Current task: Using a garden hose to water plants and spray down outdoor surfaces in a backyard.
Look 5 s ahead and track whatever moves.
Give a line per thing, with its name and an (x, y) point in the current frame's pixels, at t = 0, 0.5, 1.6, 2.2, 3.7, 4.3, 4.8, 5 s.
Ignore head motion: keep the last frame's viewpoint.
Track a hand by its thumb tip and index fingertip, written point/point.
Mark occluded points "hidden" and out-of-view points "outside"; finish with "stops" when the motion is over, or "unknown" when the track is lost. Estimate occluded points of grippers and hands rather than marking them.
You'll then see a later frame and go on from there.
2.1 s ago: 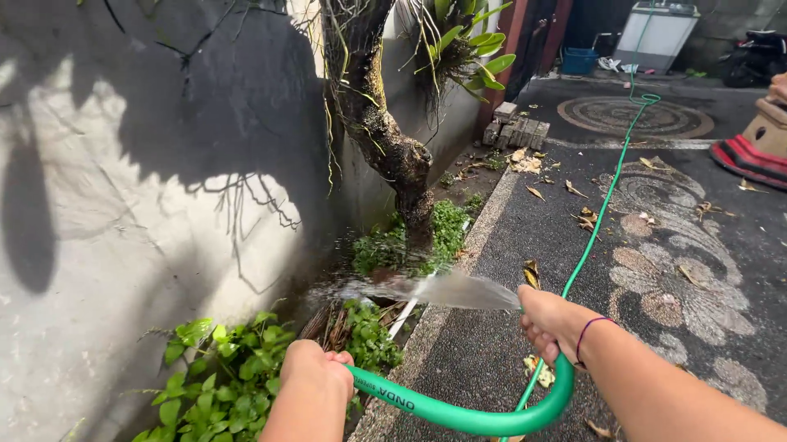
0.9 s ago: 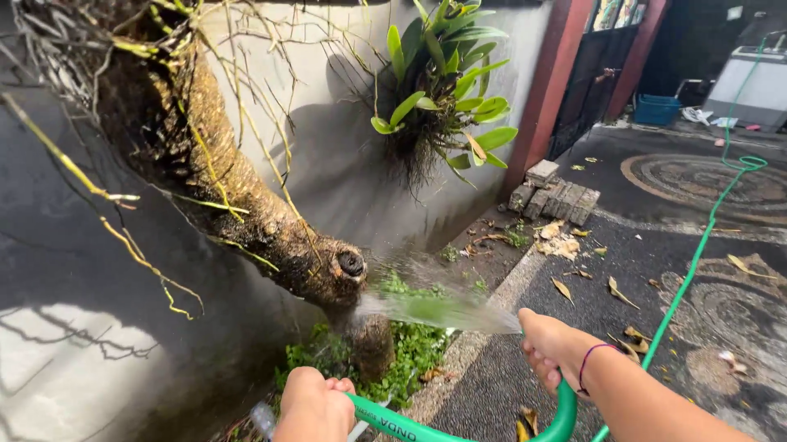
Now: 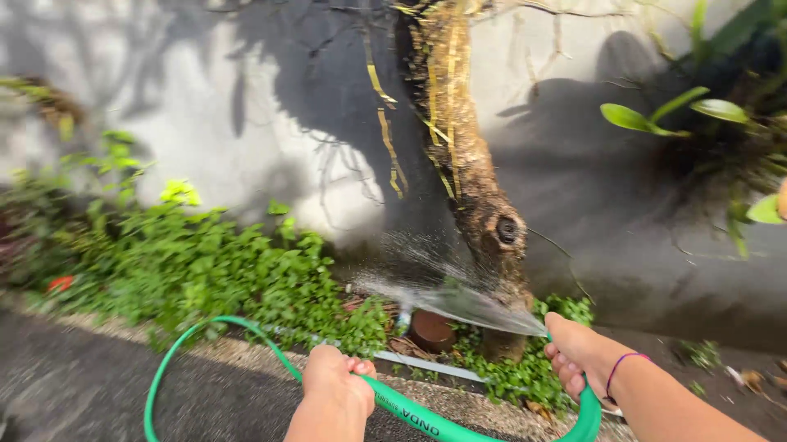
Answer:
green garden hose: (455, 433) outside outside hidden hidden hidden hidden hidden
left hand: (339, 358)/(340, 358) outside outside unknown
right hand: (543, 321)/(547, 350) (555, 344)/(567, 375) outside outside unknown

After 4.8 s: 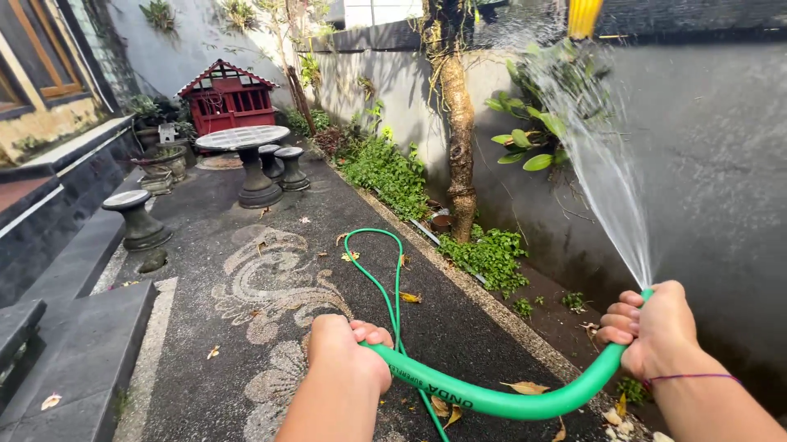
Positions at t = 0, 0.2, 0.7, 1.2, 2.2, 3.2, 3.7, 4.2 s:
green garden hose: (510, 405) (542, 420) outside outside outside outside outside outside
left hand: (346, 326)/(346, 325) (377, 322)/(379, 325) (441, 300)/(452, 301) (477, 306)/(489, 306) (466, 325)/(484, 334) (451, 323)/(469, 332) (447, 312)/(466, 325) (450, 316)/(472, 331)
right hand: (644, 290)/(644, 301) (684, 307)/(683, 317) outside outside outside outside outside outside

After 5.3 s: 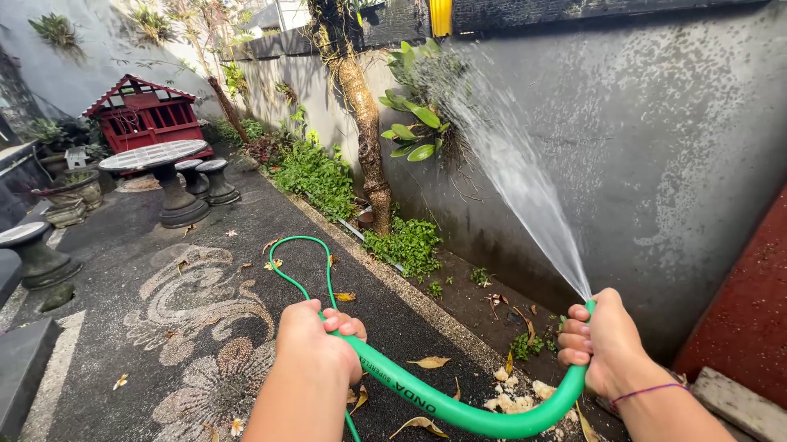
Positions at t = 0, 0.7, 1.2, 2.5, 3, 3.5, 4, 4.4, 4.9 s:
green garden hose: (489, 424) (485, 422) (488, 429) (471, 441) outside (472, 428) outside outside outside
left hand: (314, 304)/(320, 315) (313, 308)/(314, 317) (314, 311)/(317, 321) (316, 316)/(320, 329) (317, 318)/(321, 328) (299, 307)/(314, 312) (307, 322)/(322, 329) (324, 333)/(335, 339) (329, 336)/(340, 344)
right hand: (589, 301)/(587, 315) (584, 296)/(582, 309) (589, 318)/(587, 328) (570, 323)/(568, 339) (568, 315)/(565, 333) (564, 270)/(564, 286) (569, 297)/(567, 315) (578, 334)/(576, 350) (583, 356)/(579, 372)

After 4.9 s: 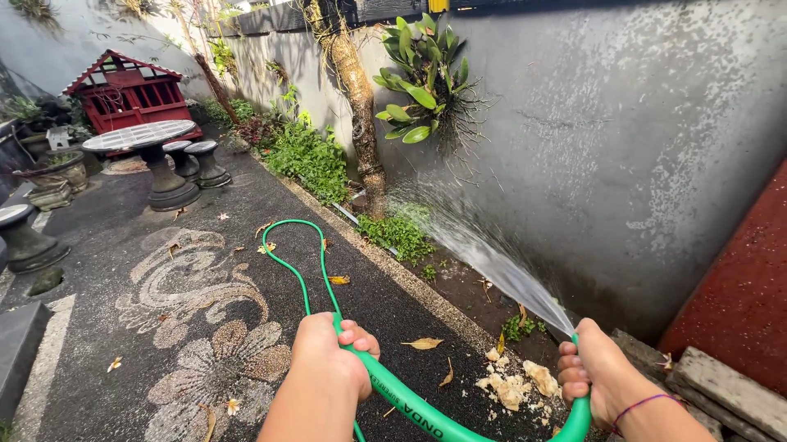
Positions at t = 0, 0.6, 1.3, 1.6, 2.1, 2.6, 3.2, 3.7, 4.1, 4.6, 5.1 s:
green garden hose: (457, 435) (458, 428) (455, 431) (454, 429) (442, 420) (425, 385) (399, 293) (422, 239) (435, 234) (471, 265) (487, 269)
left hand: (326, 315)/(337, 323) (310, 313)/(323, 321) (311, 306)/(321, 319) (311, 307)/(320, 319) (301, 307)/(308, 318) (272, 279)/(278, 290) (255, 211)/(258, 223) (260, 212)/(270, 218) (275, 212)/(287, 218) (321, 250)/(330, 251) (328, 238)/(339, 239)
right hand: (576, 333)/(572, 348) (567, 313)/(563, 327) (564, 314)/(562, 328) (561, 312)/(557, 326) (551, 299)/(546, 315) (521, 248)/(515, 263) (518, 137)/(512, 149) (548, 60)/(540, 76) (553, 64)/(548, 78) (575, 117)/(569, 124) (590, 129)/(585, 136)

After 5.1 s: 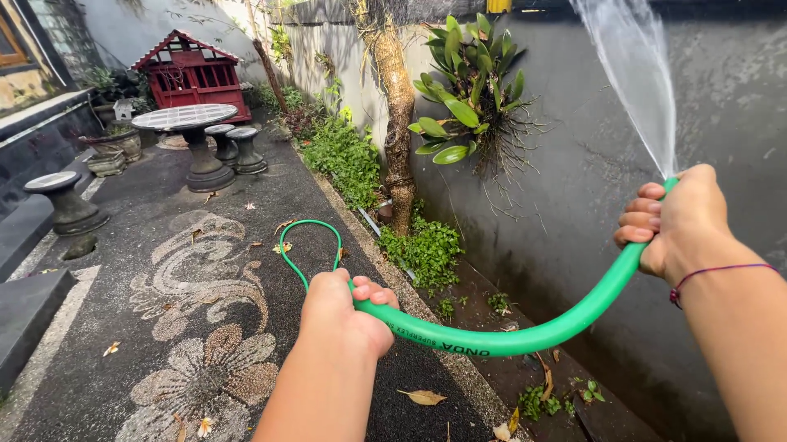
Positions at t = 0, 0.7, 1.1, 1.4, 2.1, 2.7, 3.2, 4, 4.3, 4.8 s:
green garden hose: (519, 341) (521, 345) (519, 348) (520, 351) (520, 350) (521, 352) (526, 357) (549, 369) (548, 368) (545, 378)
left hand: (338, 274)/(349, 279) (341, 281)/(354, 288) (342, 286)/(351, 291) (341, 288)/(350, 291) (342, 287)/(351, 292) (342, 288)/(353, 294) (344, 288)/(354, 293) (359, 292)/(371, 295) stops
right hand: (672, 183)/(665, 192) (673, 184)/(665, 192) (671, 188)/(662, 196) (673, 195)/(663, 203) (672, 175)/(661, 187) (667, 175)/(659, 188) (674, 191)/(666, 201) (724, 217)/(717, 225) (723, 219)/(716, 228) (713, 221)/(704, 232)

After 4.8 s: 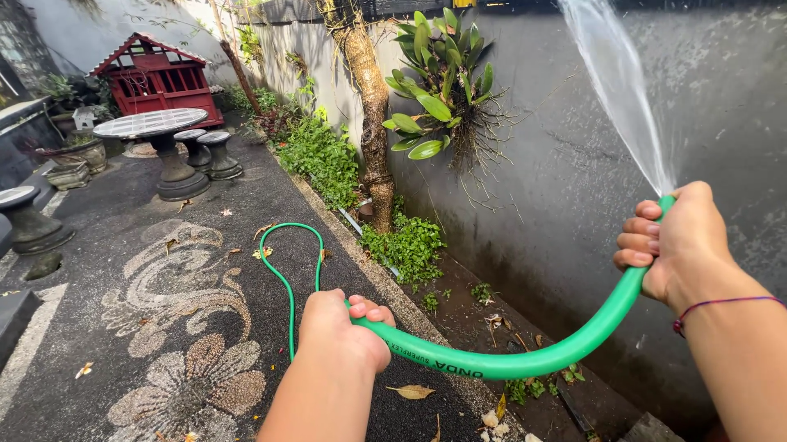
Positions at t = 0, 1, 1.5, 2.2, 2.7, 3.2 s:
green garden hose: (523, 365) (525, 423) outside outside outside outside
left hand: (335, 297)/(344, 300) (342, 305)/(354, 311) (328, 321)/(342, 327) (298, 393)/(315, 403) (329, 402)/(343, 411) (394, 409)/(408, 421)
right hand: (670, 200)/(662, 211) (636, 273)/(635, 288) (632, 284)/(633, 300) (630, 289)/(629, 305) (669, 331)/(670, 346) (773, 330)/(779, 351)

